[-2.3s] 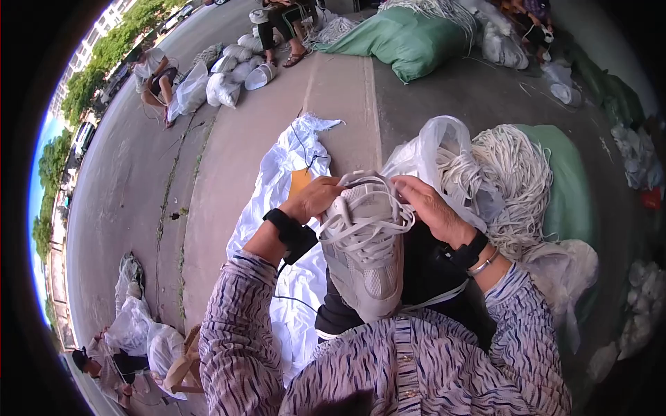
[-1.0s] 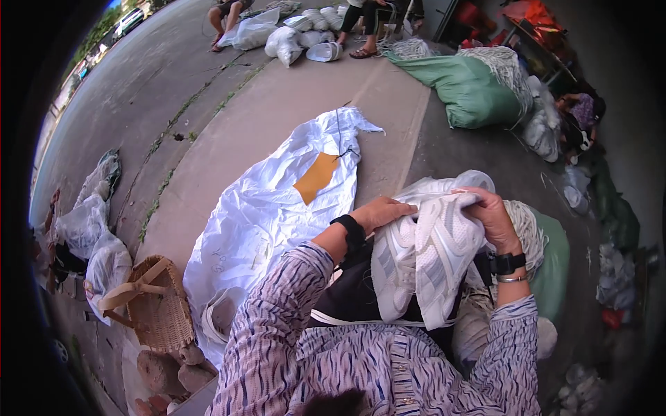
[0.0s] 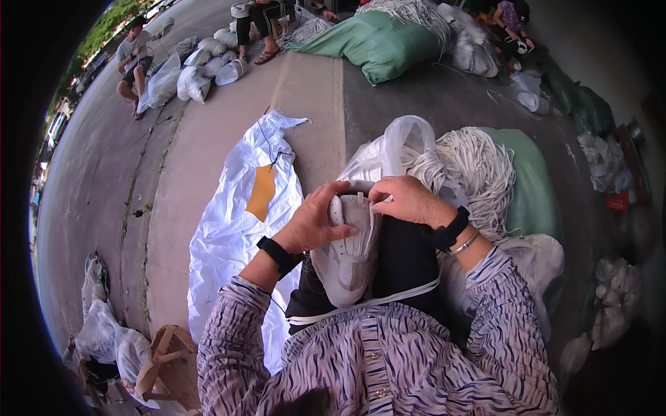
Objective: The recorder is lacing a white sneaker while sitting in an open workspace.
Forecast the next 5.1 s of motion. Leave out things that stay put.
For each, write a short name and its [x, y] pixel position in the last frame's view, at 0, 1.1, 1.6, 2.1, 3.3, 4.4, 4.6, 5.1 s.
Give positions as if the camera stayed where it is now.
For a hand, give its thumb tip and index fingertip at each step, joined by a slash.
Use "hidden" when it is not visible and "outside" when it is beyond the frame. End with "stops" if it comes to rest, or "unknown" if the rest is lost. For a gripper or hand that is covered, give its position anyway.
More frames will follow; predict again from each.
white sneaker with grey collar: [348, 248] [411, 217] [411, 217] [411, 217] [374, 241] [366, 233] stops
flat white shoelace: [369, 303] [360, 300] [408, 239] [368, 254] [348, 225] [356, 259] stops
left hand: [351, 232]/[348, 183] [396, 277]/[395, 285] [286, 243]/[288, 262] [345, 270]/[345, 273] [357, 218]/[357, 195] [356, 252]/[351, 238] [356, 253]/[352, 239] [354, 259]/[354, 238]
right hand: [378, 205]/[374, 197] [401, 270]/[404, 256] [538, 205]/[537, 201] [459, 193]/[450, 185] [377, 216]/[371, 216] [377, 246]/[379, 245] [375, 247]/[377, 246] [377, 255]/[379, 256]

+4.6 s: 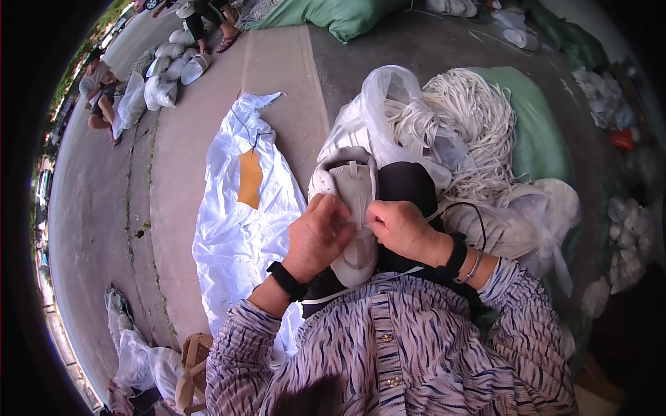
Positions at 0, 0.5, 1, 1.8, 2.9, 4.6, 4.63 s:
left hand: [350, 230]/[341, 216] [348, 237]/[344, 215] [344, 240]/[349, 230] [349, 211]/[354, 202] [120, 232]/[118, 225] [134, 257]/[140, 262] [160, 227]/[169, 237]
right hand: [369, 219]/[372, 217] [373, 227]/[376, 227] [362, 229]/[365, 227] [384, 242]/[385, 245] [599, 214]/[586, 204] [519, 184]/[511, 189] [481, 178]/[477, 186]

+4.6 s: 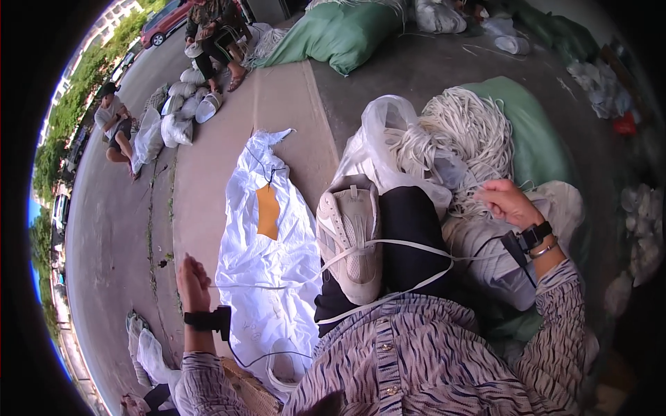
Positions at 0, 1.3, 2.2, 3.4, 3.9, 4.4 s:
white sneaker with grey collar: [351, 239] [355, 231] [359, 219] [356, 232] stops
flat white shoelace: [364, 244] [384, 266] [390, 238] hidden [377, 233] [396, 230]
left hand: [184, 254]/[192, 263] [383, 249]/[373, 243] [385, 243]/[381, 237] [378, 238]/[378, 232] [372, 211]/[369, 215] [345, 214]/[341, 213]
right hand: [480, 192]/[477, 200] [381, 250]/[395, 266] [386, 243]/[391, 252] [387, 247]/[380, 242] [385, 245]/[384, 236] [469, 157]/[464, 175]

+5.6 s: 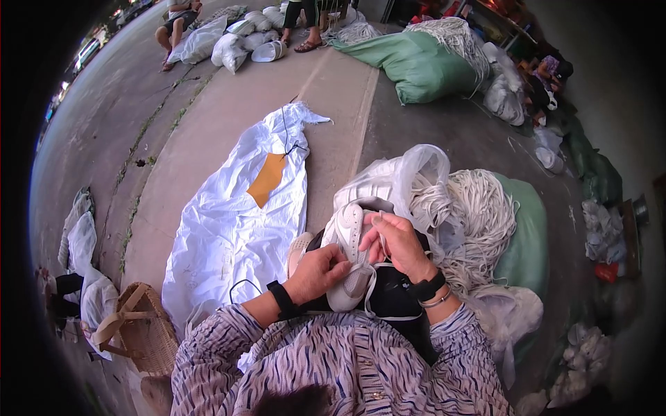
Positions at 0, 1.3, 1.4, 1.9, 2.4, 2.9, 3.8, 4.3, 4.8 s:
white sneaker with grey collar: [349, 255] [351, 255] [353, 253] [354, 254] [356, 260] [359, 269] [360, 254] [366, 254] [360, 253]
flat white shoelace: [373, 276] [354, 267] [354, 267] [359, 273] [364, 279] [387, 255] [390, 232] [437, 235] [489, 238]
left hand: [348, 265]/[340, 266] [348, 267]/[338, 267] [349, 266]/[339, 263] [350, 260]/[352, 250] [353, 269]/[355, 257] [407, 208]/[408, 210] [359, 274]/[370, 230] [343, 260]/[372, 242] [406, 248]/[408, 260]
right hand: [378, 217]/[363, 221] [361, 258]/[352, 262] [356, 264]/[349, 262] [354, 260]/[355, 259] [364, 255]/[363, 257] [426, 191]/[425, 192] [450, 174]/[434, 173] unknown

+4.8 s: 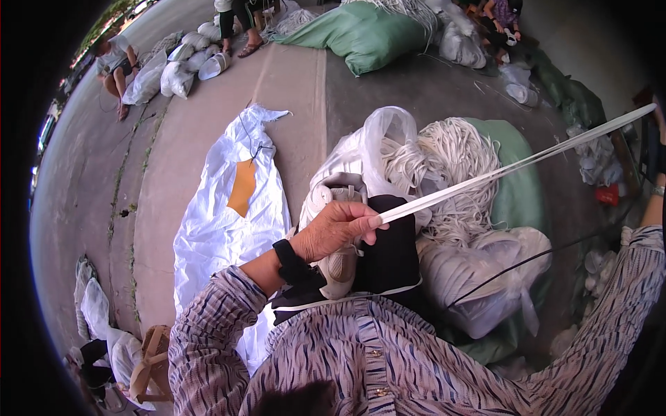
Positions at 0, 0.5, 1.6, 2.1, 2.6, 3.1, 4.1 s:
flat white shoelace: [468, 185] [373, 234] [359, 244] [363, 232] [350, 212] [350, 232] [369, 233]
left hand: [381, 218]/[388, 229] [362, 229]/[365, 225] [325, 260]/[322, 254] [342, 259]/[350, 248] [335, 262]/[330, 235] [334, 267]/[323, 238] [286, 204]/[293, 218]

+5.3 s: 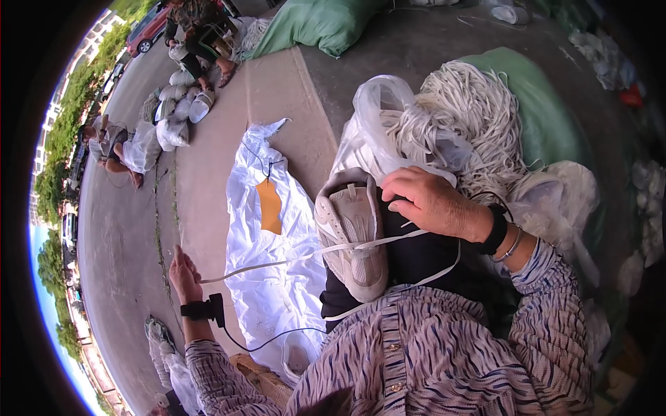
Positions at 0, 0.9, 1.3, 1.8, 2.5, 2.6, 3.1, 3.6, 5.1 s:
flat white shoelace: [338, 248] [401, 225] [419, 235] [390, 246] [374, 247] [374, 246] [370, 247] [371, 249] [368, 243]
left hand: [175, 245]/[186, 262] [337, 257]/[339, 261] [338, 256]/[339, 259] [340, 248]/[340, 256] [346, 248]/[342, 252] [346, 247]/[342, 251] [347, 248]/[342, 251] [350, 248]/[345, 250] [360, 212]/[360, 213]
right hand: [396, 207]/[390, 199] [549, 153]/[534, 144] [622, 186]/[615, 176] [567, 178]/[570, 165] [395, 238]/[402, 237] [395, 232]/[402, 231] [390, 238]/[396, 236] [389, 244]/[393, 243] [377, 233]/[378, 231]

